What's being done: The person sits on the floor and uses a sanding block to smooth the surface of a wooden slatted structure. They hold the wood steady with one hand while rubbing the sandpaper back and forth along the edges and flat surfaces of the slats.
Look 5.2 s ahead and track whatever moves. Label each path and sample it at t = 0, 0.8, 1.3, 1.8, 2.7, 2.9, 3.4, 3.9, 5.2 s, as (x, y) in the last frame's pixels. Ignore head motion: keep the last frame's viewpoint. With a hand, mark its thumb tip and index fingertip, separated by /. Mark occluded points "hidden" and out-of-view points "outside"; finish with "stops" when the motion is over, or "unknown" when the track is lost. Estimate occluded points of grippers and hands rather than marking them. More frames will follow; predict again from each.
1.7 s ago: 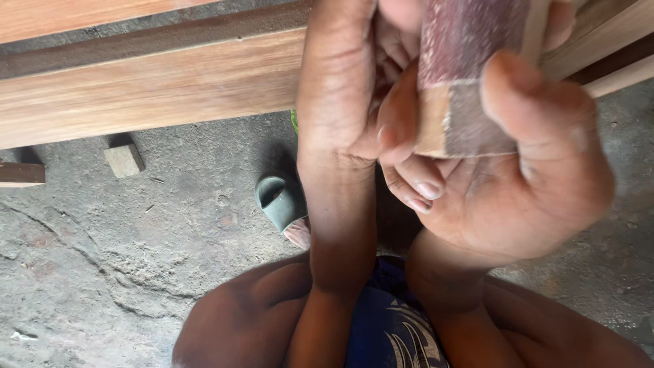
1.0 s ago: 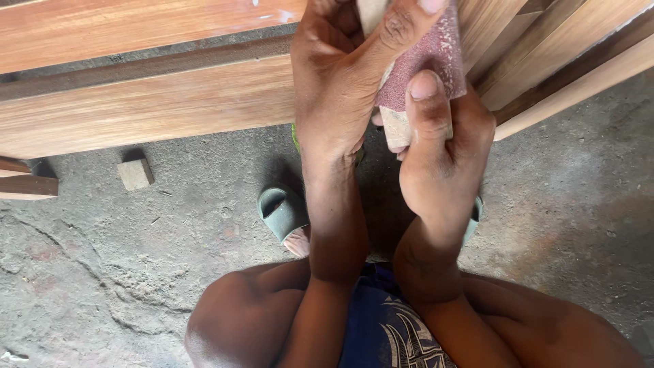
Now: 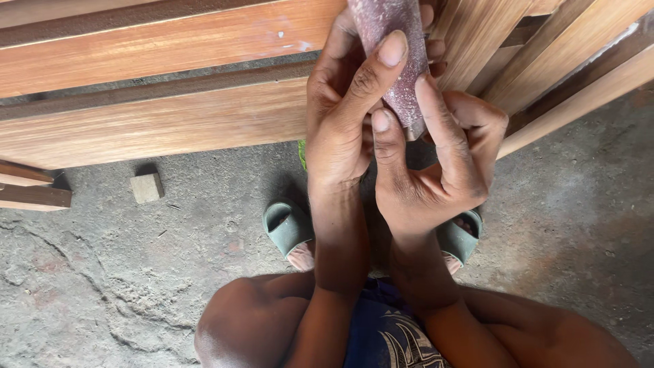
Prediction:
wooden sanding block wrapped in maroon sandpaper: (393, 41) (395, 52) (432, 45) (409, 19) outside (367, 3) (394, 3) outside outside
left hand: (392, 53)/(393, 29) (426, 80)/(350, 48) (402, 84)/(387, 38) (393, 51)/(410, 47) (344, 22)/(384, 22) (338, 19)/(372, 29) (328, 11)/(374, 21) (319, 19)/(365, 27) (316, 18)/(371, 27)
right hand: (374, 115)/(428, 84) (431, 73)/(407, 73) (464, 25)/(455, 25) outside/(421, 43) (401, 3)/(377, 23) (396, 26)/(367, 66) (411, 34)/(386, 49) outside/(359, 37) outside/(345, 34)

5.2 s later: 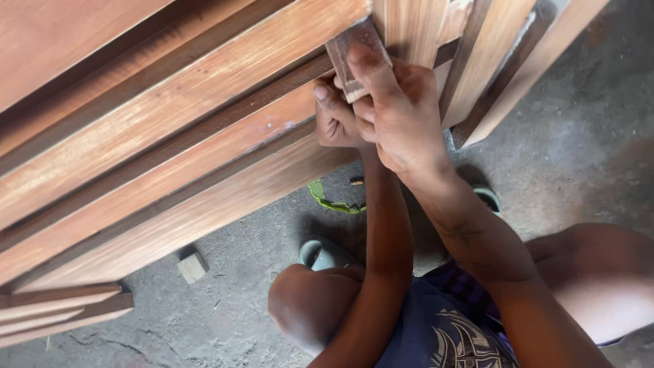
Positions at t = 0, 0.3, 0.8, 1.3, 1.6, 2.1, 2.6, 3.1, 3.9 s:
wooden sanding block wrapped in maroon sandpaper: (353, 43) (353, 54) (348, 42) (342, 46) (335, 48) (329, 65) (334, 66) (330, 90) hidden
left hand: (318, 85)/(358, 74) (318, 88)/(357, 71) (319, 89)/(354, 66) (323, 86)/(357, 65) (325, 83)/(359, 62) (327, 75)/(361, 56) (320, 74)/(352, 56) (322, 89)/(347, 69) (354, 49)/(384, 53)
right hand: (354, 61)/(345, 90) (363, 76)/(355, 107) (360, 54)/(348, 87) (345, 58)/(354, 96) (349, 70)/(339, 98) (347, 90)/(327, 104) (353, 83)/(332, 102) (358, 111)/(366, 146) (563, 150)/(551, 154)

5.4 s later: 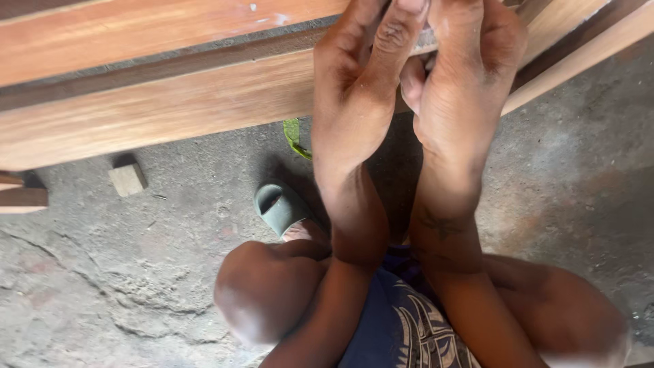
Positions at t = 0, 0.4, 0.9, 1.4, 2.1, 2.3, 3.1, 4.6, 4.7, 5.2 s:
wooden sanding block wrapped in maroon sandpaper: (429, 12) outside outside outside outside outside outside outside outside outside
left hand: (402, 17)/outside (402, 4)/(428, 7) (382, 6)/outside (366, 18)/outside (335, 22)/(369, 4) (338, 19)/(373, 9) (331, 2)/(359, 20) (289, 3)/(321, 8) (293, 4)/(331, 41) outside
right hand: outside/(419, 39) outside/(400, 5) outside/(387, 7) outside/(386, 21) (439, 0)/(399, 32) (373, 30)/(386, 15) outside outside/(333, 23) outside/(345, 24) outside

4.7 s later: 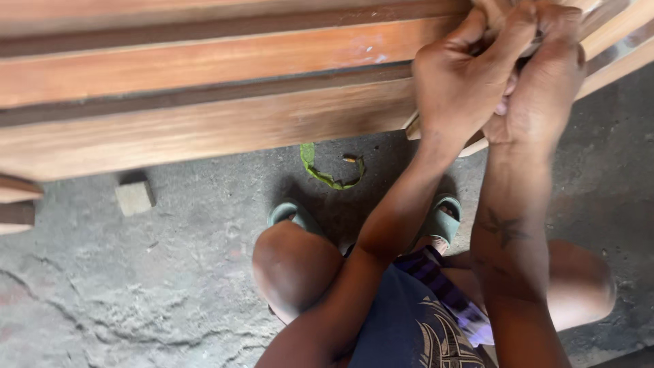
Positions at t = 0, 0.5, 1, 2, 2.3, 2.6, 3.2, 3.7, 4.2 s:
wooden sanding block wrapped in maroon sandpaper: (503, 6) outside outside (524, 14) (520, 8) outside outside outside outside
left hand: (522, 19)/(522, 51) (543, 7)/(532, 10) outside/(537, 16) (527, 34)/(516, 38) (522, 8)/(517, 17) (531, 5)/outside outside outside outside
right hand: (569, 14)/(512, 42) (572, 5)/(522, 25) outside/(528, 23) (566, 32)/(519, 41) (560, 1)/(517, 38) (565, 3)/(521, 20) outside outside outside

